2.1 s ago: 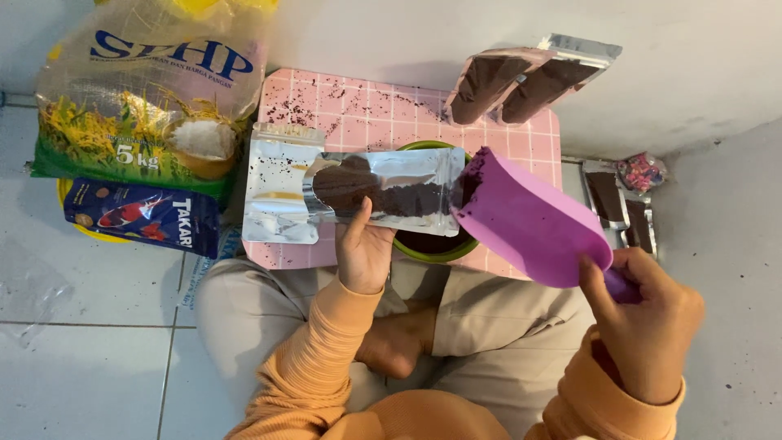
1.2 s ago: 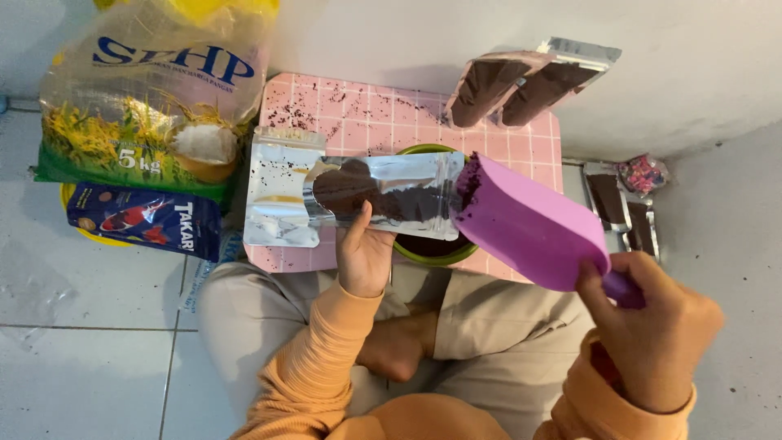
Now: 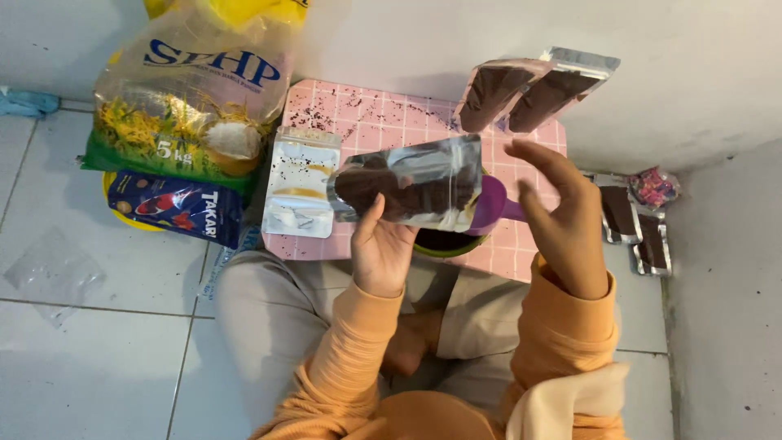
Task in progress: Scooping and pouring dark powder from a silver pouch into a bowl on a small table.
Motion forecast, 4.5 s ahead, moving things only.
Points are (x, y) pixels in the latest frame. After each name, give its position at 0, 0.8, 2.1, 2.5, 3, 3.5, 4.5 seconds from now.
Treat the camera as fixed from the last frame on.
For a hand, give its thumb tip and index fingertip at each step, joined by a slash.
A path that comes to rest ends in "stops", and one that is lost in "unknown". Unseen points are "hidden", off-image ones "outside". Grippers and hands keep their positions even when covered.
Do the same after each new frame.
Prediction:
clear and silver zip pouch of dark powder: (408, 183) (530, 171) (466, 141) (475, 150) (494, 164) (497, 192) (483, 186)
left hand: (378, 195)/(380, 175) (401, 196)/(457, 213) (420, 188)/(429, 168) (419, 203)/(430, 198) (472, 237)/(447, 187) (470, 251)/(446, 207) (421, 230)/(434, 219)
right hand: (522, 186)/(508, 147) (562, 171)/(568, 105) (478, 212)/(490, 202) (493, 205)/(498, 195) (471, 226)/(485, 213) (458, 258)/(484, 264) (496, 251)/(517, 208)

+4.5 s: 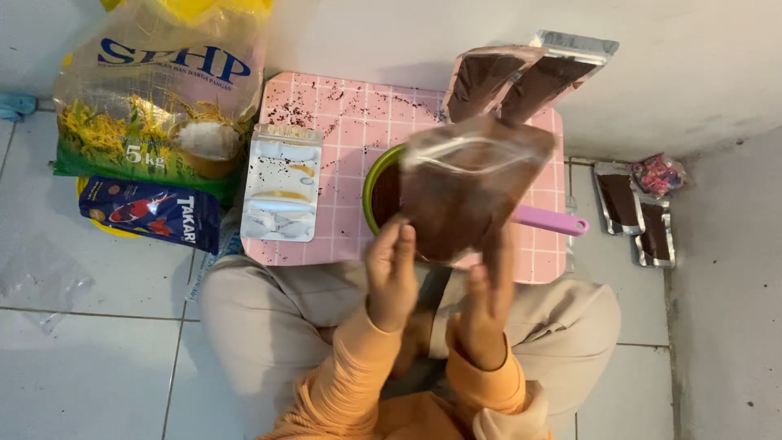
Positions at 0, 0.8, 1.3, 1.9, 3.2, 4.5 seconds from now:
clear and silver zip pouch of dark powder: (466, 189) (464, 199) (454, 210) (444, 235) (366, 205) (385, 175)
purple plastic scoop: (528, 216) (528, 216) (528, 216) (528, 216) (458, 199) (490, 200)
left hand: (403, 235)/(418, 222) (394, 231)/(419, 225) (388, 225)/(412, 224) (377, 206)/(419, 183) (360, 176)/(346, 140) (360, 206)/(337, 155)
right hand: (477, 264)/(501, 216) (499, 263)/(500, 220) (475, 263)/(497, 239) (423, 296)/(444, 170) (479, 214)/(521, 214) (527, 204)/(548, 199)

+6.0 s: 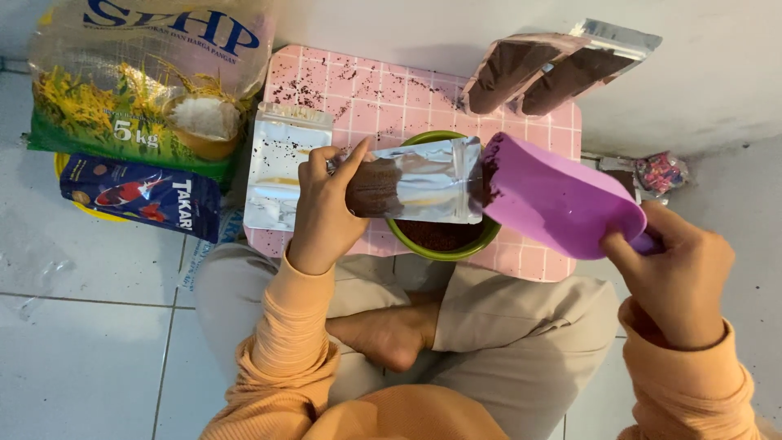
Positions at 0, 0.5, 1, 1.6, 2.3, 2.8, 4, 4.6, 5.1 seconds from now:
purple plastic scoop: (568, 202) (563, 202) (565, 201) (561, 204) (562, 202) (561, 205) (561, 198) (572, 199) (477, 219)
left hand: (366, 198)/(369, 141) (363, 202)/(369, 142) (365, 202)/(366, 140) (367, 198)/(366, 140) (366, 198)/(364, 141) (365, 201)/(365, 142) (363, 202)/(362, 141) (368, 202)/(360, 143) (359, 205)/(347, 138)
right hand: (618, 235)/(641, 253) (614, 230)/(646, 247) (621, 229)/(650, 251) (618, 228)/(646, 249) (620, 230)/(645, 264) (620, 231)/(644, 262) (625, 223)/(648, 262) (630, 232)/(664, 259) (500, 224)/(526, 227)

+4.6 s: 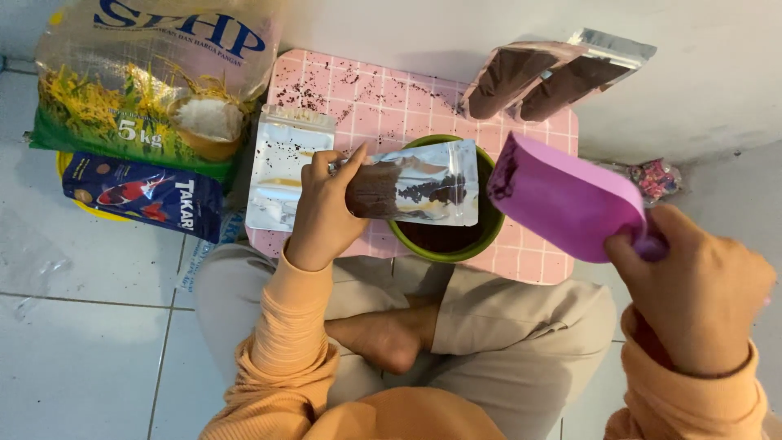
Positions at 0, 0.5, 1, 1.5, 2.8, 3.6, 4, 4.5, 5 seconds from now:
purple plastic scoop: (573, 202) (480, 220) (519, 215) (593, 199) (563, 215) (558, 215) (565, 214) (564, 224) (560, 216)
left hand: (372, 203)/(366, 144) (364, 206)/(354, 139) (370, 204)/(364, 144) (370, 208)/(370, 147) (368, 199)/(374, 159) stops
right hand: (630, 234)/(663, 260) (503, 225)/(528, 228) (558, 229)/(572, 245) (644, 234)/(650, 246) (611, 249)/(619, 257) (606, 246)/(636, 261) (608, 248)/(637, 260) (617, 253)/(647, 276) (603, 243)/(637, 275)

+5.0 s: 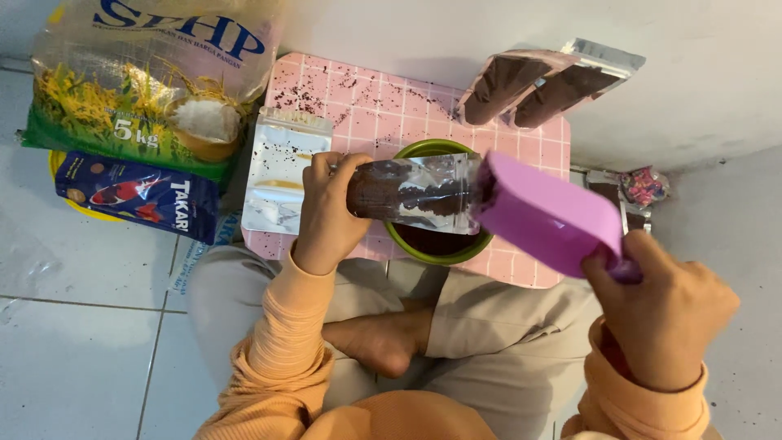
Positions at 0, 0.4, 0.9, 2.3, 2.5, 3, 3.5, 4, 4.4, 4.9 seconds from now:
clear and silver zip pouch of dark powder: (412, 193) (411, 197) (390, 167) (415, 184) (413, 185) (413, 189) stops
purple plastic scoop: (556, 219) (546, 229) (499, 226) (588, 204) (577, 205) (569, 209) (562, 218) (563, 210) (552, 218) (542, 230)
left hand: (367, 201)/(373, 160) (361, 205)/(373, 162) (353, 194)/(342, 143) (384, 213)/(368, 156) (386, 216)/(368, 158) (384, 214)/(371, 162) (385, 213)/(373, 165) (382, 214)/(370, 165) (381, 214)/(371, 164) (387, 220)/(373, 165)
right hand: (598, 245)/(631, 277) (596, 250)/(621, 286) (553, 233)/(571, 254) (625, 247)/(645, 269) (613, 247)/(610, 242) (607, 253)/(625, 266) (605, 257)/(634, 275) (612, 249)/(641, 279) (601, 247)/(630, 282) (581, 231)/(595, 226)

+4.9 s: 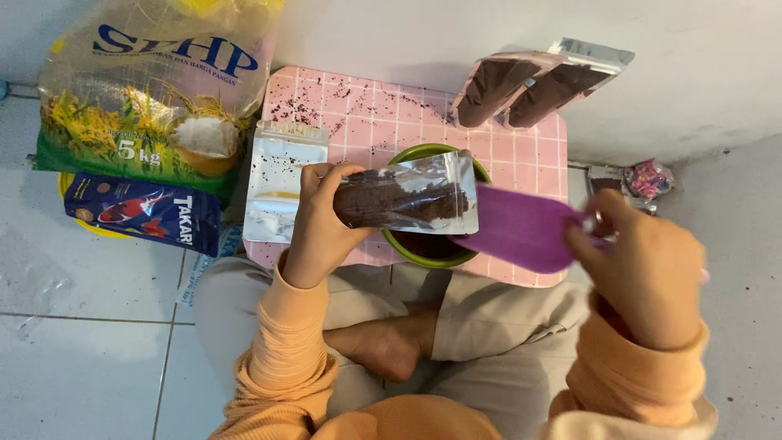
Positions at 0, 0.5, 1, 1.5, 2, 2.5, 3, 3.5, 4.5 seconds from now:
clear and silver zip pouch of dark powder: (406, 196) (414, 191) (436, 184) (474, 177) (492, 178) (462, 166) (474, 163) (478, 171) (501, 244)
purple plastic scoop: (528, 229) (597, 245) stops
left hand: (380, 225)/(363, 171) (391, 222)/(366, 166) (418, 221)/(374, 178) (455, 228)/(412, 180) (447, 204)/(455, 179) (426, 197)/(416, 163) (412, 198)/(432, 175) (418, 200)/(437, 187) (382, 198)/(444, 195)
right hand: (573, 228)/(588, 222) (496, 172)/(505, 164) (534, 237)/(533, 203) (507, 187)/(485, 148) (564, 168)/(529, 110) (532, 233)/(543, 168) (484, 220)/(493, 180) (491, 220)/(487, 200) (542, 313)/(564, 177)

